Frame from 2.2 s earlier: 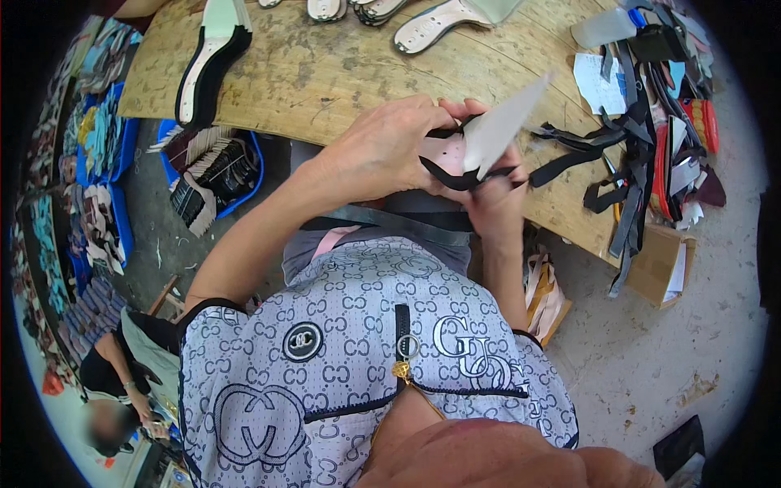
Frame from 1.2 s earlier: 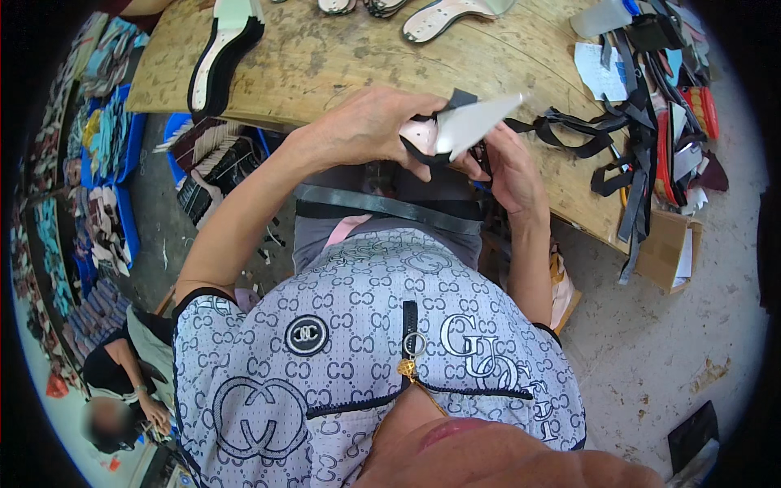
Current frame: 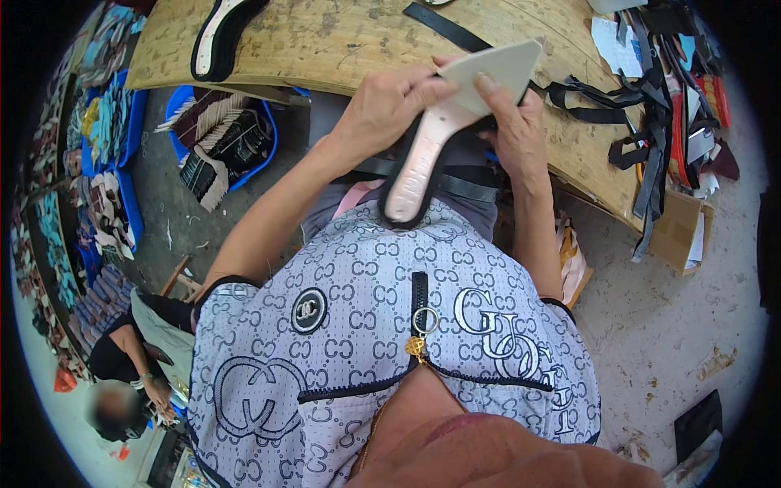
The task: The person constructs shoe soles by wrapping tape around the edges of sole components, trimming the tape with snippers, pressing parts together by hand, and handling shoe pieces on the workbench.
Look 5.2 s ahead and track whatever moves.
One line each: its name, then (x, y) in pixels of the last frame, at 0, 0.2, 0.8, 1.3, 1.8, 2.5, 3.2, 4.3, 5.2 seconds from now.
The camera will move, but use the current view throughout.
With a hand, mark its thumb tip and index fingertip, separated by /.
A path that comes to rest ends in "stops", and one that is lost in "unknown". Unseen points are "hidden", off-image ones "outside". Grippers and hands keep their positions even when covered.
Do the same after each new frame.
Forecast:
pointed pink and pale green insole with black edging: (442, 122) (427, 47) (404, 26) (228, 11) (221, 10) stops
pointed pink and pale green insole: outside outside outside outside outside (474, 17) outside (443, 102) (453, 88)
pointed pink and pale green insole: hidden hidden hidden hidden hidden (497, 18) (487, 6) (481, 1) (481, 1)
black edging tape strip: (454, 32) (454, 32) (454, 32) (426, 16) (472, 68) (554, 72) (516, 60) (497, 77) (501, 84)
black metal thread snippers: hidden hidden hidden hidden hidden (592, 33) outside (519, 83) (525, 83)
left hand: (447, 87)/(434, 97) (410, 18)/(404, 37) (383, 6)/(418, 6) (238, 12)/(214, 4) outside outside (134, 81)/outside outside/(430, 11) (474, 2)/(459, 11)
right hand: (481, 78)/(459, 78) (446, 67)/(434, 82) (425, 17)/(424, 32) (438, 20)/(451, 18) (466, 81)/(469, 44) (578, 23)/(583, 34) outside (500, 59)/(496, 61) (502, 64)/(499, 58)

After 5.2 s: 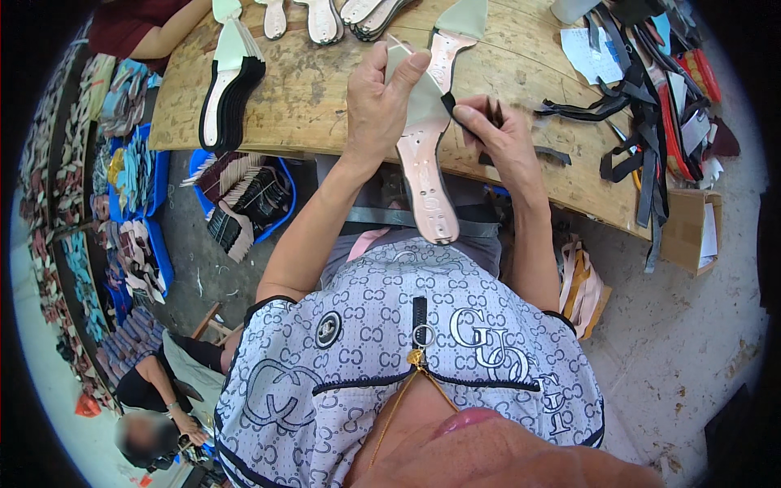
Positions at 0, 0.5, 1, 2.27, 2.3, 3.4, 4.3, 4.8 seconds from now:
pointed pink and pale green insole: (421, 144) (397, 163) (396, 157) (429, 135) (432, 131) (438, 151) (450, 211) (434, 184)
black edging tape strip: (470, 128) (448, 142) (453, 158) (468, 117) (469, 125) (453, 120) (492, 120) (497, 120)
black metal thread snippers: (493, 122) (473, 133) hidden (495, 144) (495, 151) (490, 153) (504, 149) (512, 148)
left hand: (423, 59)/(416, 68) (377, 79)/(382, 82) (394, 79)/(391, 88) (435, 214)/(430, 162) (430, 224)/(419, 162) (443, 216)/(428, 176) (452, 217)/(460, 195) (430, 208)/(427, 184)
right hand: (467, 109)/(465, 102) (440, 124)/(438, 116) (425, 130)/(427, 129) (473, 123)/(462, 119) (475, 125)/(467, 120) (493, 130)/(466, 124) (514, 137)/(498, 148) (491, 125)/(461, 122)

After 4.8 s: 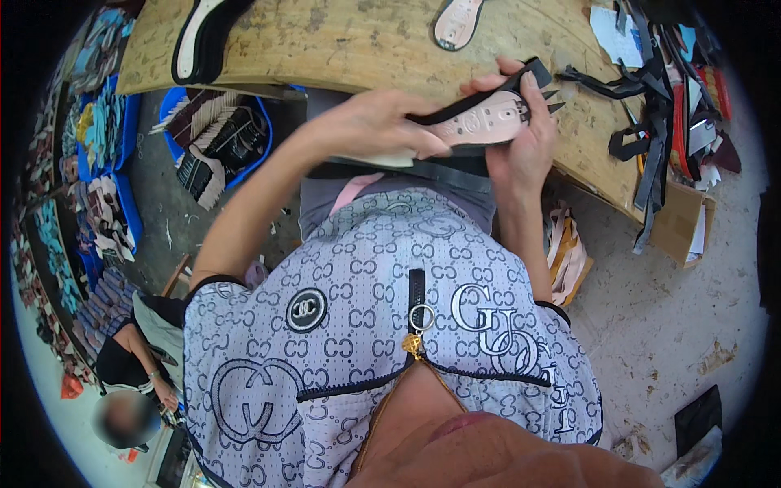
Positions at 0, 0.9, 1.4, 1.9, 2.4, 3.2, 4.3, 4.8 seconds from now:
pointed pink and pale green insole: (449, 129) (404, 64) (397, 132) (432, 135) (385, 96) (439, 121) (499, 135) (496, 128)
black edging tape strip: (532, 73) (521, 56) (486, 66) (531, 51) (514, 75) (513, 89) (536, 80) (516, 74)
black metal thread snippers: (544, 105) (527, 103) (512, 94) (517, 103) (523, 114) (514, 132) hidden (534, 155)
left hand: (441, 155)/(435, 129) (469, 62)/(448, 6) (445, 96)/(427, 51) (479, 104)/(463, 87) (435, 92)/(415, 46) (449, 35)/(448, 15) (460, 176)/(478, 119) (474, 166)/(497, 106)
right hand: (525, 77)/(492, 67) (533, 69)/(510, 63) (513, 54)/(495, 43) (575, 87)/(548, 103) (536, 77)/(489, 71) (498, 94)/(475, 81) (540, 86)/(531, 95) (547, 131)/(523, 128)

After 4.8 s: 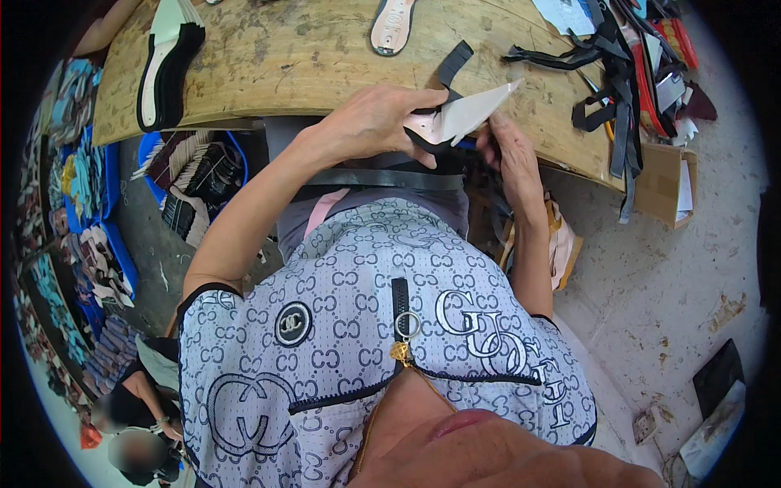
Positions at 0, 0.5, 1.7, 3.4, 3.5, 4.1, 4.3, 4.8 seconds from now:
pointed pink and pale green insole: (445, 124) (403, 152) (281, 49) (168, 106) (170, 107) (144, 84) stops
black edging tape strip: (451, 66) (465, 111) (471, 121) hidden hidden hidden hidden hidden
black metal thread snippers: (492, 144) (476, 170) hidden hidden hidden hidden hidden hidden
long black tape strip: hidden hidden hidden (351, 186) (351, 186) (327, 190) (301, 188) (301, 200)
long glossy black tape strip: (400, 182) (400, 182) (400, 182) (400, 182) (400, 182) (315, 183) (282, 184) (284, 173)
left hand: (429, 166)/(444, 102) (378, 189)/(403, 131) (244, 28)/(263, 28) (181, 71)/(151, 63) (182, 67)/(152, 62) (251, 173)/(261, 169) (213, 164)/(220, 155) (243, 197)/(248, 189)
right hand: (499, 117)/(477, 119) (491, 149)/(472, 146) (326, 114)/(329, 112) (458, 165)/(465, 159) (450, 160)/(456, 153) (362, 192)/(363, 172) (367, 179)/(366, 169) (386, 136)/(388, 131)

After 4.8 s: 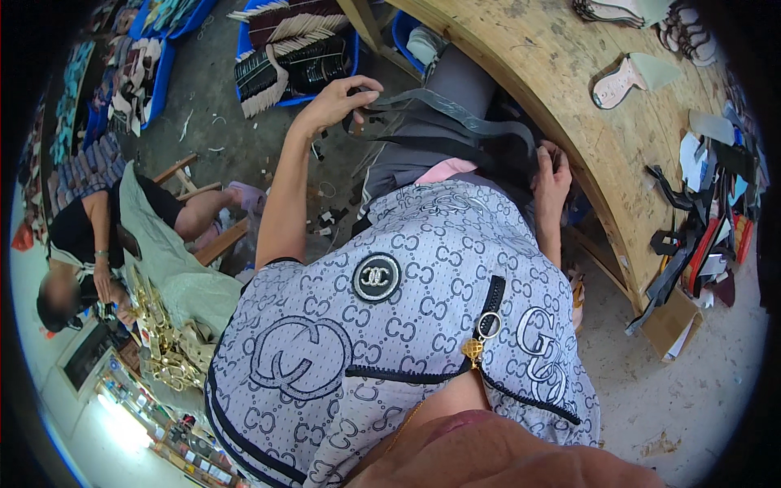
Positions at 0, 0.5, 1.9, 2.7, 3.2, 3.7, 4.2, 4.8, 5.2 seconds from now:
black metal thread snippers: hidden hidden hidden hidden (606, 104) (585, 117) (579, 131) (708, 206) (747, 248)
long black tape strip: (445, 142) (441, 114) (684, 208) (707, 172) (707, 172) (707, 172) (707, 172) hidden hidden
long glossy black tape strip: (445, 107) (543, 184) (543, 184) (519, 70) (587, 73) (541, 70) (566, 93) (490, 72) (583, 146)
left hand: (380, 95)/(383, 93) (422, 89)/(425, 91) (388, 106)/(378, 74) (469, 94)/(475, 107) (547, 110)/(549, 111) (535, 52)/(537, 58) (546, 87)/(544, 86) (205, 126)/(209, 120) (265, 130)/(253, 124)
right hand: (546, 150)/(545, 147) (439, 136)/(455, 108) (732, 184)/(738, 169) (662, 293)/(668, 284) (594, 84)/(583, 88) (562, 95)/(558, 96) (557, 109)/(567, 98) (731, 176)/(726, 162) (744, 227)/(742, 222)

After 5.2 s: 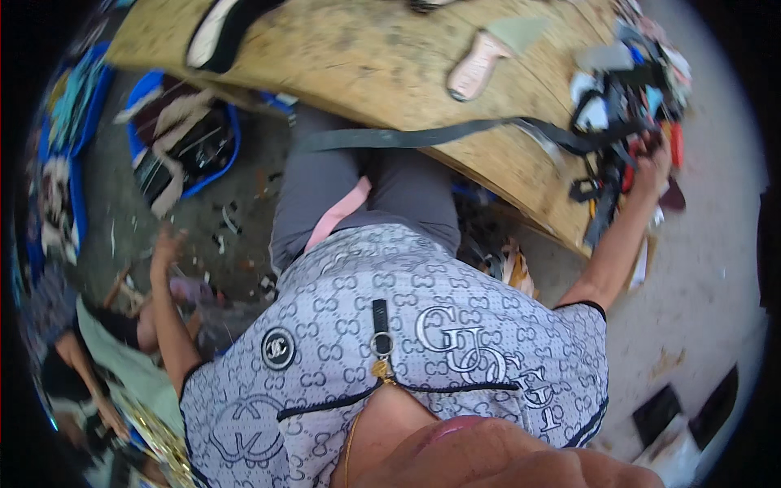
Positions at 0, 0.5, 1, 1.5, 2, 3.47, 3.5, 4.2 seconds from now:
black metal thread snippers: (663, 163) (709, 177) (626, 159) (473, 153) hidden (369, 186) (365, 186) (395, 169)
long glossy black tape strip: (470, 128) (570, 126) (487, 140) (365, 136) (375, 201) (438, 184) (439, 183) (463, 185)
left hand: (181, 230)/(169, 227) (511, 138)/(526, 126) (450, 92)/(450, 97) (256, 77)/(249, 87) (104, 246)/(107, 252) (291, 183)/(280, 153) (302, 183)/(291, 153) (342, 182)/(331, 158)
right hand: (661, 133)/(656, 130) (723, 164)/(715, 153) (571, 132)/(581, 110) (446, 163)/(458, 172) (667, 163)/(673, 164) (361, 201)/(360, 172) (356, 201)/(354, 172) (379, 162)/(370, 176)

